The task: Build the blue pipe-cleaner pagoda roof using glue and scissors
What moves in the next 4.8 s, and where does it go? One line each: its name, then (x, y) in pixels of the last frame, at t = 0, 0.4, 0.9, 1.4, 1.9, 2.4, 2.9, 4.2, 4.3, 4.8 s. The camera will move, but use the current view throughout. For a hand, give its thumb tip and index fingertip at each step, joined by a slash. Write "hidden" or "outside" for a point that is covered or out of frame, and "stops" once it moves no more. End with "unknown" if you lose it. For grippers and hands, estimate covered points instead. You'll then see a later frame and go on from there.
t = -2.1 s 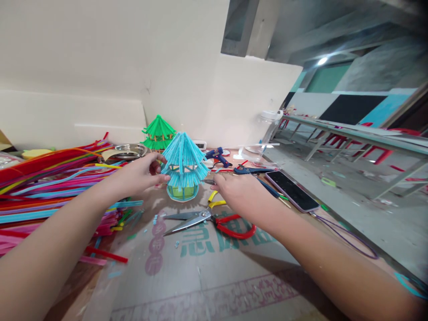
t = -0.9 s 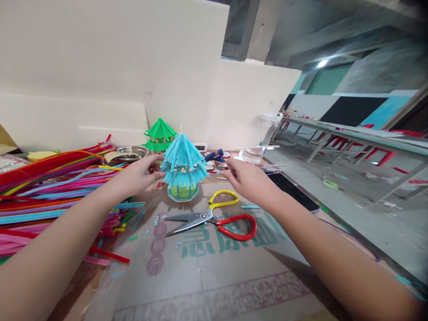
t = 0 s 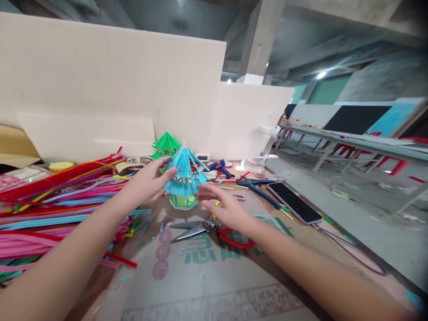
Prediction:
blue pipe-cleaner pagoda: (183, 177) (183, 177) (184, 178) (194, 181) (185, 177) (185, 178) (190, 182) (194, 183) (193, 182) (188, 179)
left hand: (177, 169)/(172, 157) (183, 172)/(173, 150) (184, 177)/(173, 154) (192, 187)/(187, 158) (180, 178)/(175, 156) (179, 180)/(174, 156) (186, 189)/(185, 157) (194, 191)/(191, 162) (191, 190)/(190, 160) (180, 181)/(181, 157)
right hand: (203, 203)/(198, 188) (203, 202)/(199, 206) (198, 200)/(202, 206) (201, 194)/(201, 205) (198, 198)/(202, 210) (217, 179)/(215, 186) (199, 184)/(200, 201) (204, 184)/(209, 200) (205, 184)/(206, 202) (203, 189)/(198, 194)

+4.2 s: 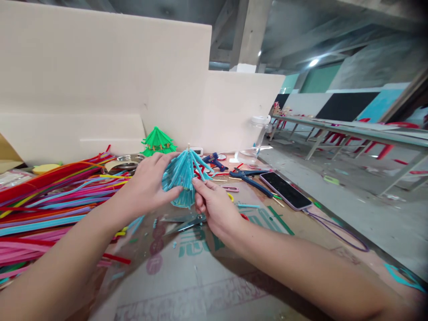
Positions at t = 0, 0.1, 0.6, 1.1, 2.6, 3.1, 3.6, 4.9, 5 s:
long light blue pipe cleaner: hidden hidden hidden hidden hidden hidden hidden (133, 179) (147, 166)
left hand: (183, 186)/(180, 156) (181, 184)/(178, 154) (170, 176)/(169, 152) (179, 176)/(177, 156) unknown
right hand: (193, 178)/(199, 193) (194, 177)/(197, 195) (192, 183)/(188, 188) (194, 182)/(196, 198) (240, 199)/(246, 201) (242, 201)/(240, 203) (241, 199)/(239, 201) (228, 167)/(230, 172) (228, 167)/(230, 167)

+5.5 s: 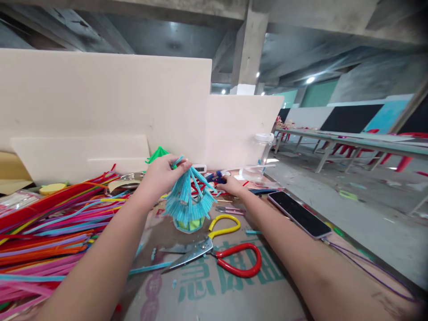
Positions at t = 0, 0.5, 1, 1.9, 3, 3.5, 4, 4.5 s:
dark blue hot glue gun: (217, 178) (234, 159) (238, 168) (231, 177) (230, 178) (230, 178) (228, 180) (226, 182)
right hand: (217, 188)/(218, 181) (225, 164)/(223, 167) (227, 179)/(225, 184) (216, 187)/(230, 187) (216, 188)/(228, 187) (217, 188)/(227, 187) (216, 192)/(219, 182) (215, 195)/(218, 182)

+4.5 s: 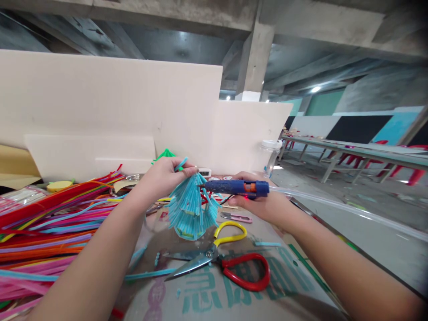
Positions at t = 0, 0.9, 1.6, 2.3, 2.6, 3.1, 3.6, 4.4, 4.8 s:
dark blue hot glue gun: (237, 187) (239, 187) (236, 189) (236, 192) (235, 194) (236, 197) (236, 201) stops
right hand: (225, 200)/(227, 187) (226, 200)/(226, 189) (228, 200)/(228, 184) (226, 204)/(227, 188) (226, 207)/(226, 190) (228, 212)/(226, 193) (229, 215)/(227, 200) stops

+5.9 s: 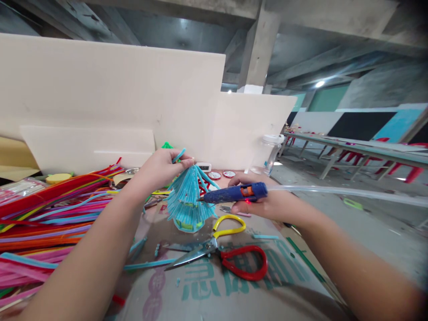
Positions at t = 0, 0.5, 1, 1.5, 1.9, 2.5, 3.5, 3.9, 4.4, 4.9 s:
dark blue hot glue gun: (237, 193) (237, 195) (247, 163) (220, 178) stops
long light blue pipe cleaner: (178, 157) (178, 157) (175, 156) (141, 220) (167, 229) (216, 228) (222, 244) stops
left hand: (196, 162)/(192, 167) (196, 162)/(192, 167) (193, 158)/(188, 164) (137, 108)/(147, 126) (166, 120)/(178, 139) (201, 147)/(214, 159) (195, 162)/(196, 163) (193, 164)/(196, 164) (198, 162)/(196, 168) (198, 164)/(195, 168)
right hand: (230, 210)/(230, 195) (229, 213)/(231, 200) (241, 171)/(239, 180) (216, 182)/(218, 183) unknown

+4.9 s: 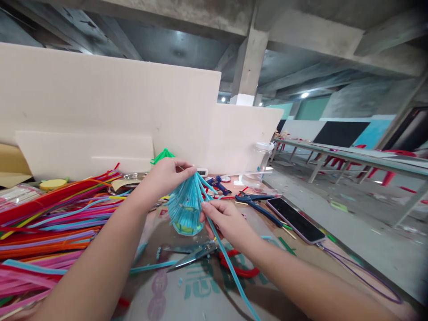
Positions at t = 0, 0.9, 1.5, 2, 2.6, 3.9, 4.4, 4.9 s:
long light blue pipe cleaner: (221, 245) (215, 254) (215, 253) (211, 252) (211, 253) (214, 252) (215, 255) (215, 256)
left hand: (199, 170)/(195, 174) (197, 169)/(194, 173) (198, 174)/(194, 175) (198, 176)/(192, 175) (196, 175)/(192, 174) (176, 150)/(169, 154) (182, 161)/(175, 173) (172, 165)/(164, 173)
right hand: (200, 202)/(202, 222) (195, 210)/(195, 230) (194, 212)/(193, 232) (197, 212)/(192, 232) (195, 212)/(193, 231) (199, 208)/(192, 225) stops

